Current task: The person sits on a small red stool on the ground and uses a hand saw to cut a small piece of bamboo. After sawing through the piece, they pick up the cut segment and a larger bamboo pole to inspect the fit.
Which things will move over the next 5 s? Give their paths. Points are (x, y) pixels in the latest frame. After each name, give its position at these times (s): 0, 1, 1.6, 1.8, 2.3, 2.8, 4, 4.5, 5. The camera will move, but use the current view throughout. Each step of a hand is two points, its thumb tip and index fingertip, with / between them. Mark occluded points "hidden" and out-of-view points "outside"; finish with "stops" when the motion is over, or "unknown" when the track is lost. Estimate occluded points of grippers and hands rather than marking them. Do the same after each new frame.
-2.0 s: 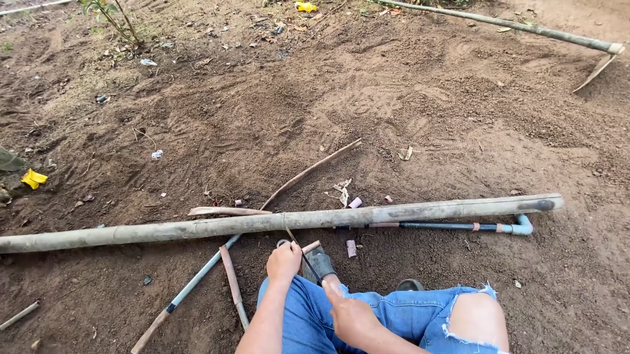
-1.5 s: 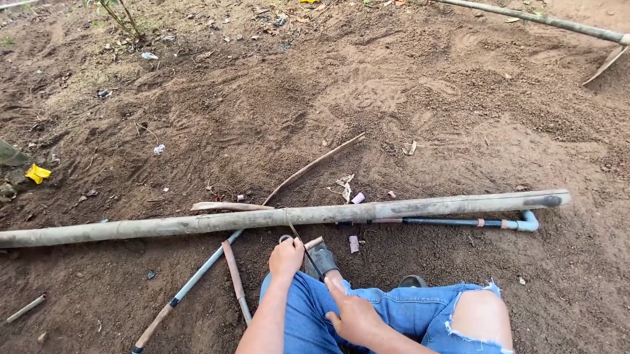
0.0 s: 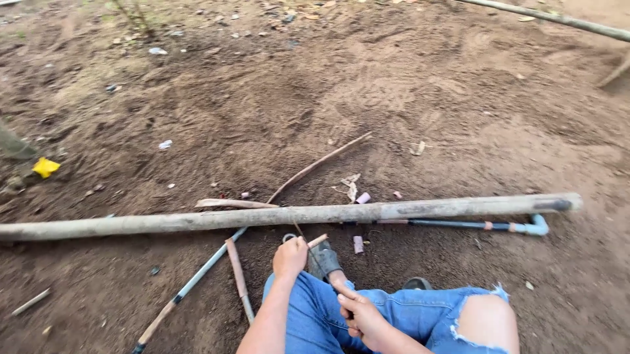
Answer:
left hand: (300, 239)/(302, 250) (289, 233)/(292, 242) (293, 236)/(300, 244) (294, 236)/(298, 245) (297, 235)/(302, 242) (297, 237)/(301, 242) (298, 239)/(301, 247) stops
right hand: (343, 297)/(336, 285) (336, 288)/(328, 279) (335, 291)/(329, 278) (335, 292)/(329, 281) (335, 293)/(331, 281) (334, 295)/(330, 282) (334, 297)/(329, 285) (335, 296)/(329, 285) (334, 278)/(327, 271)

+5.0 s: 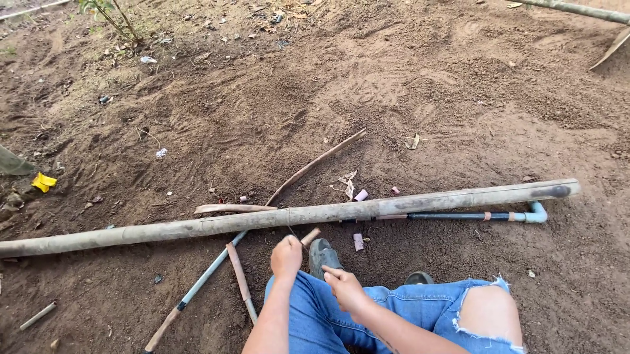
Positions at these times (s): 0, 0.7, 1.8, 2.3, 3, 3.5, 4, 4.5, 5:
narrow saw blade with black handle: (308, 249) (312, 259) (325, 263) stops
short tan tube with red interior: (306, 239) (308, 244) (317, 249) (316, 248) (318, 253) stops
left hand: (292, 239)/(295, 248) (296, 242)/(297, 252) (315, 261)/(316, 253) (315, 260)/(311, 261) (316, 269)/(311, 266) (318, 270)/(313, 264) (318, 268)/(312, 264) (313, 252)/(313, 261) (306, 247)/(308, 261)
right hand: (328, 276)/(321, 269) (330, 282)/(325, 275) (351, 301)/(348, 290) (354, 310)/(346, 290) (353, 296)/(340, 276) (349, 300)/(337, 276) (350, 304)/(338, 280) stops

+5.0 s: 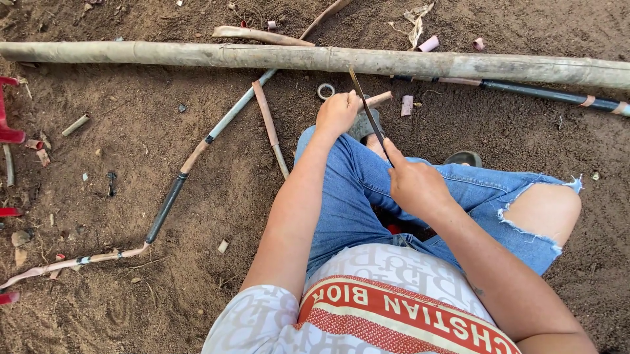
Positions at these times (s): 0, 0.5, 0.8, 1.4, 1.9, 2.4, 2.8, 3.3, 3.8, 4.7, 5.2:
narrow saw blade with black handle: (372, 118) (368, 115) (368, 113) (363, 108) (367, 117) (363, 119) (363, 116) (362, 118) (360, 111) (360, 105) (363, 98)
short tan tube with red interior: (369, 102) (366, 102) (368, 100) (365, 97) (365, 99) (357, 92) (353, 93) (355, 91) (356, 90) (355, 83) (359, 87)
left hand: (353, 95)/(353, 111) (352, 98)/(352, 113) (351, 95)/(353, 109) (350, 91)/(353, 104) (349, 87)/(351, 103) (338, 86)/(340, 99) (331, 84)/(336, 96) (334, 84)/(339, 98) (337, 84)/(341, 98) (334, 78)/(341, 92) (343, 81)/(351, 97)
right hand: (397, 172)/(388, 141) (388, 160)/(383, 134) (391, 160)/(384, 134) (385, 153)/(377, 129) (388, 164)/(380, 135) (390, 167)/(378, 137) (390, 165)/(380, 135) (390, 166)/(379, 138) (386, 159)/(379, 131) (390, 159)/(381, 132) (392, 155)/(386, 126)

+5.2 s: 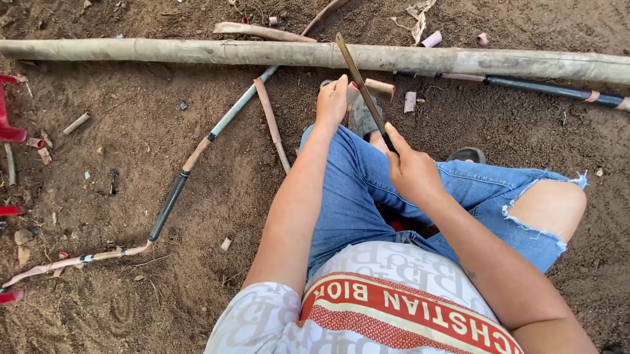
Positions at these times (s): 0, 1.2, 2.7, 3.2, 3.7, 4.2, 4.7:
narrow saw blade with black handle: (366, 96) (367, 95) (375, 107) (378, 111) stops
short tan tube with red interior: (362, 86) (363, 84) (363, 70) (358, 66) (362, 80) (360, 72) (362, 71)
left hand: (346, 79)/(354, 95) (353, 76)/(358, 94) (356, 79)/(353, 71) (353, 84)/(352, 80) (353, 77)/(351, 86) (349, 68)/(353, 94) (352, 67)/(355, 94)
right hand: (395, 153)/(390, 125) (396, 161)/(391, 128) (396, 165)/(395, 130) (397, 161)/(396, 137) (398, 158)/(390, 137) (399, 155)/(391, 136) (401, 149)/(391, 131)

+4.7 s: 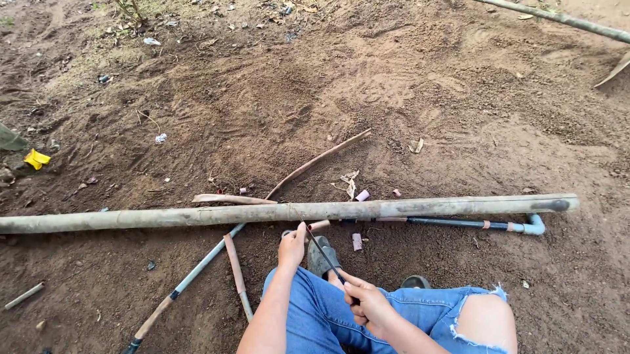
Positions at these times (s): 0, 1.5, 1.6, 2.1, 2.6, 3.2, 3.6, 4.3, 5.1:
narrow saw blade with black handle: (327, 258) (328, 254) (326, 252) (327, 251) (321, 244) (324, 246) (323, 240) (325, 252) (324, 256)
short tan tube with red interior: (310, 227) (320, 235) (320, 234) (319, 233) (319, 236) (319, 235) (324, 240) (325, 245) (317, 246)
left hand: (302, 225)/(307, 244) (313, 233)/(311, 251) (314, 232)/(311, 250) (315, 234)/(312, 251) (311, 231)/(309, 248) (310, 228)/(309, 241) (316, 232)/(314, 249) (317, 240)/(312, 254) (310, 235)/(305, 254)
right hand: (348, 285)/(339, 272) (353, 284)/(345, 272) (353, 283)/(346, 272) (347, 278)/(340, 266) (342, 270)/(334, 260) (347, 277)/(338, 267) (344, 269)/(337, 260) (347, 278)/(339, 268) (348, 289)/(339, 280)

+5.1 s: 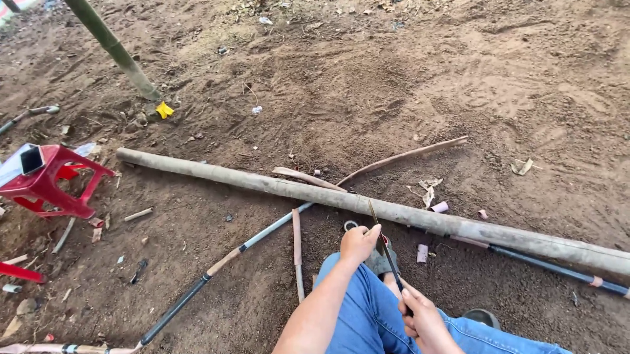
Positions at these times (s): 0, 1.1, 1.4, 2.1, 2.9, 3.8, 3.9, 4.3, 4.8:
narrow saw blade with black handle: (387, 253) (382, 243) (382, 245) (387, 245) (392, 241) (402, 238) (395, 240) (391, 250) (386, 247)
short tan tube with red interior: (382, 241) (375, 225) (369, 227) (372, 223) (372, 221) (383, 227) (382, 226) stops
left hand: (377, 228)/(368, 245) (368, 219)/(367, 230) (363, 216)/(368, 224) (375, 226)/(373, 224) (370, 226)/(370, 220) (371, 218)/(383, 228) stops
right hand: (406, 292)/(398, 281) (399, 284)/(393, 271) (401, 291)/(394, 277) (399, 291)/(397, 277) (402, 289)/(398, 275) (421, 300)/(415, 283) (418, 301)/(412, 282) (416, 310)/(412, 280) (418, 305)/(412, 276)

